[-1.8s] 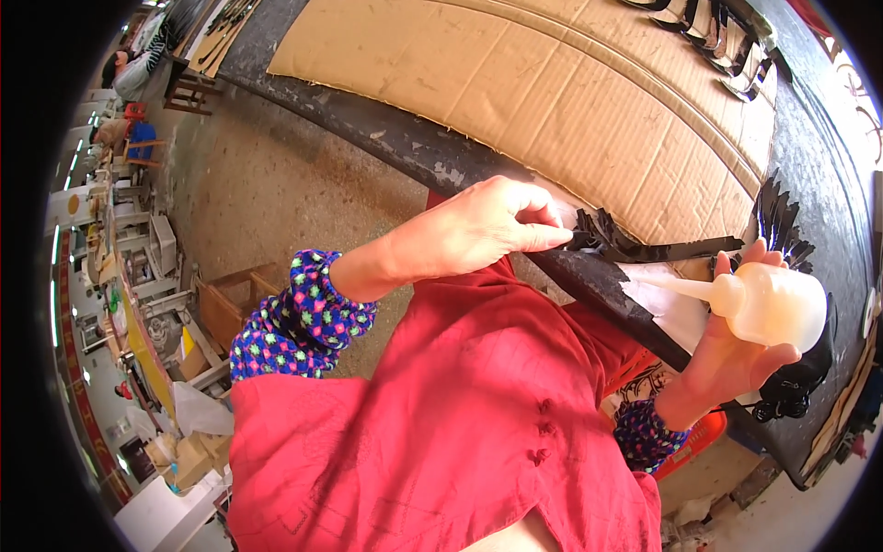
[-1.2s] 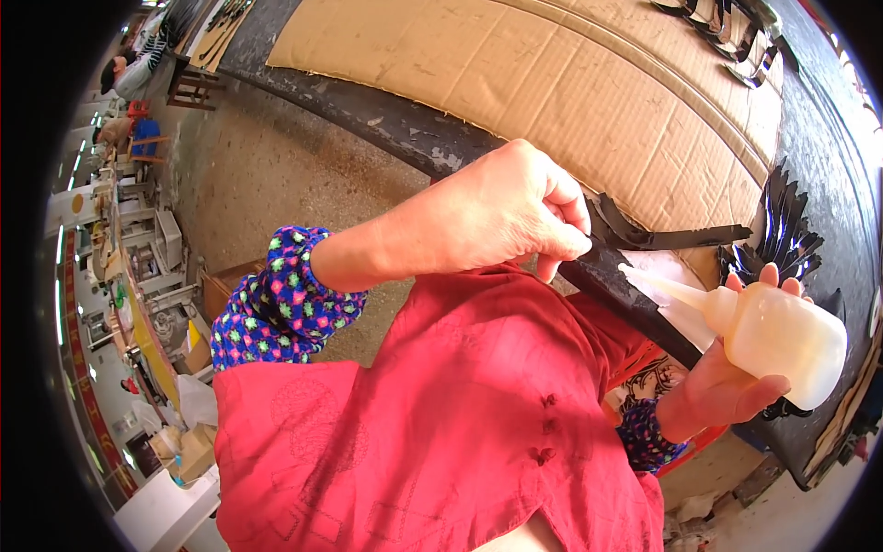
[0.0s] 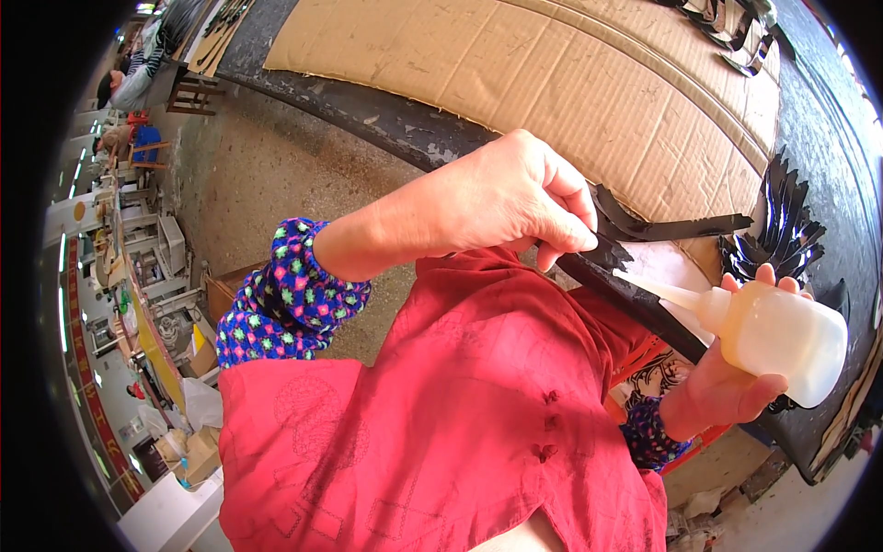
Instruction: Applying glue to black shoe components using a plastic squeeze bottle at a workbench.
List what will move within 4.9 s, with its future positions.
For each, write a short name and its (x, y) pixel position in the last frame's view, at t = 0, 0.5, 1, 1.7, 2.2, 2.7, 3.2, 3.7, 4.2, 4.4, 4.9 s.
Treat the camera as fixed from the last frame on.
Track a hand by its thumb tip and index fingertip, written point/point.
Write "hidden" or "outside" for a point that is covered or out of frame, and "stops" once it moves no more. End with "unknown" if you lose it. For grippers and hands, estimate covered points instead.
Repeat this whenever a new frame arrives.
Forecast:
glossy black shoe strip: (607, 253) (612, 261) (615, 265) (614, 262) (617, 264) (618, 263) (616, 258) (616, 256) (619, 264) (619, 269) (623, 277)
left hand: (591, 242)/(582, 243) (594, 255)/(584, 255) (598, 260)/(588, 259) (595, 255)/(586, 254) (601, 261)/(592, 258) (601, 255)/(591, 255) (599, 250)/(591, 248) (596, 242)/(589, 240) (602, 262)/(593, 257) (609, 267)/(600, 262) (610, 276)/(604, 272)

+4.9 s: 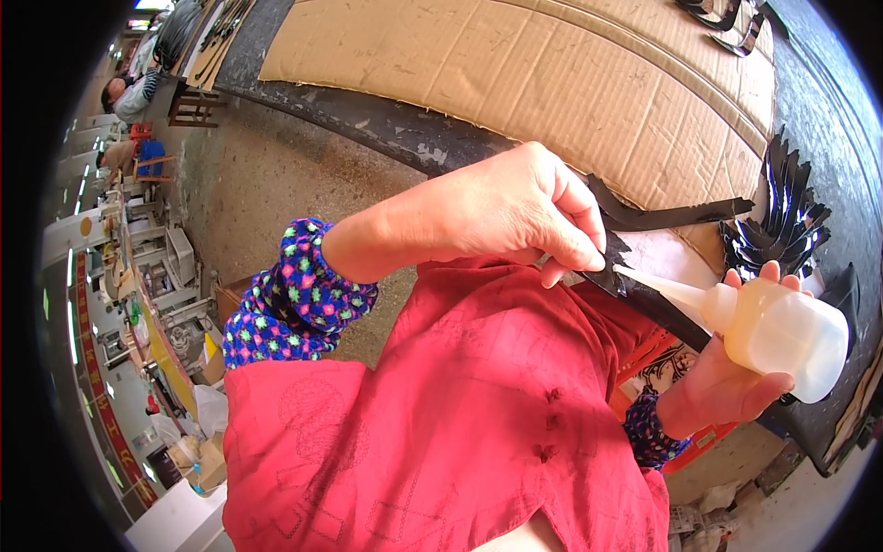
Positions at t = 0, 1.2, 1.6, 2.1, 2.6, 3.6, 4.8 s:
translucent plastic glue squeeze bottle: hidden (777, 344) (774, 328) (770, 309) (796, 270) (822, 294) (823, 319)
glossy black shoe strip: (613, 266) (615, 269) (618, 274) (608, 272) (548, 151) outside outside
glossy black shoe strip: (680, 215) (680, 215) (680, 215) (680, 215) (680, 215) (680, 215) (715, 211)
left hand: (599, 266)/(594, 262) (605, 269)/(596, 265) (606, 272)/(601, 268) (594, 269)/(588, 268) (541, 137)/(530, 148) outside (718, 198)/(721, 189)

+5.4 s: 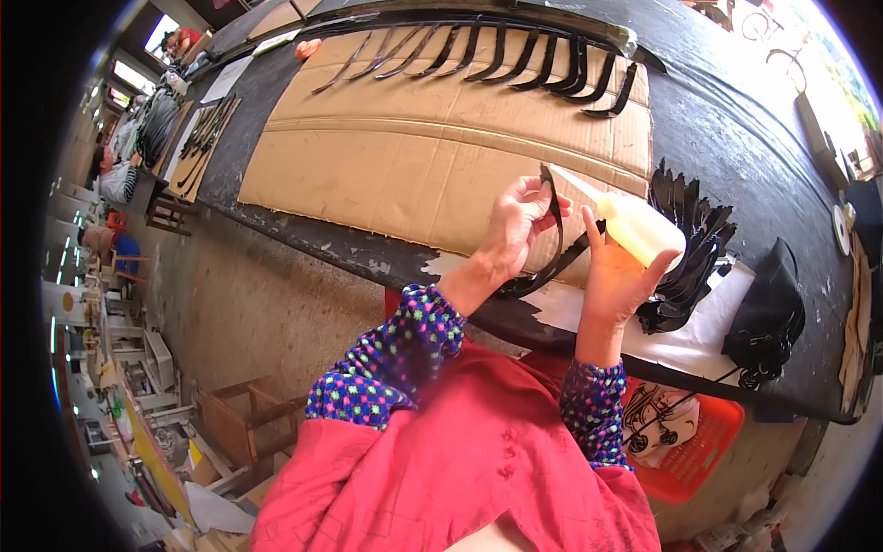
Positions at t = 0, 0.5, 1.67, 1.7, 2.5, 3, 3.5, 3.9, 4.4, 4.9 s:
translucent plastic glue squeeze bottle: (637, 229) (632, 233) (678, 325) (677, 325) (681, 329) (679, 312) (674, 310) (674, 314) (675, 319) (675, 328)
glossy black shoe strip: (557, 221) (429, 231) (491, 311) (490, 311) (490, 312) (495, 315) (499, 318) (497, 317) (494, 314) (491, 308)
left hand: (547, 188)/(552, 186) (423, 229)/(437, 225) (481, 313)/(485, 310) (480, 313)/(485, 312) (482, 311)/(493, 310) (485, 317)/(491, 313) (488, 319)/(496, 316) (490, 317)/(497, 316) (486, 315)/(491, 316) (484, 307)/(487, 311)
right hand: (684, 255)/(655, 206) (671, 248)/(648, 207) (706, 418)/(698, 265) (705, 420)/(697, 265) (703, 417)/(695, 275) (720, 392)/(694, 255) (714, 384)/(687, 251) (716, 387)/(686, 254) (713, 392)/(689, 261) (704, 395)/(690, 272)

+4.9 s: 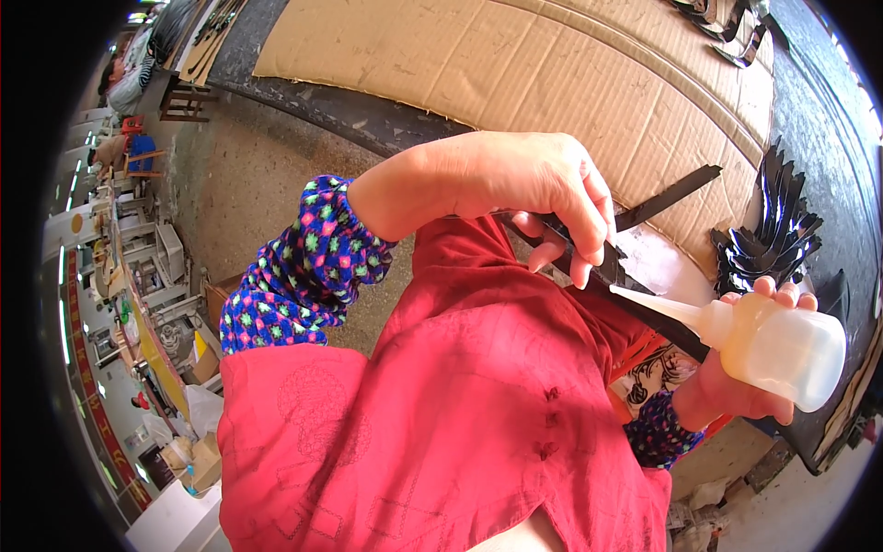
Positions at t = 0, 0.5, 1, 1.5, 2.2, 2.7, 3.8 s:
translucent plastic glue squeeze bottle: (775, 348) (773, 341) (772, 340) (772, 339) (772, 333) (761, 312) (755, 331)
glossy black shoe strip: (608, 262) (605, 258) (607, 267) (610, 281) (601, 281) (585, 269) (592, 273)
left hand: (592, 255)/(590, 258) (596, 247)/(594, 248) (590, 260)/(586, 266) (593, 277)/(587, 279) (581, 283)/(571, 286) (567, 266)/(557, 268) (584, 272)/(574, 264)
right hand: (776, 436)/(804, 291) (780, 433)/(800, 291) (779, 432)/(799, 289) (779, 428)/(802, 289) (782, 421)/(800, 285) (782, 385)/(781, 258) (764, 409)/(772, 275)

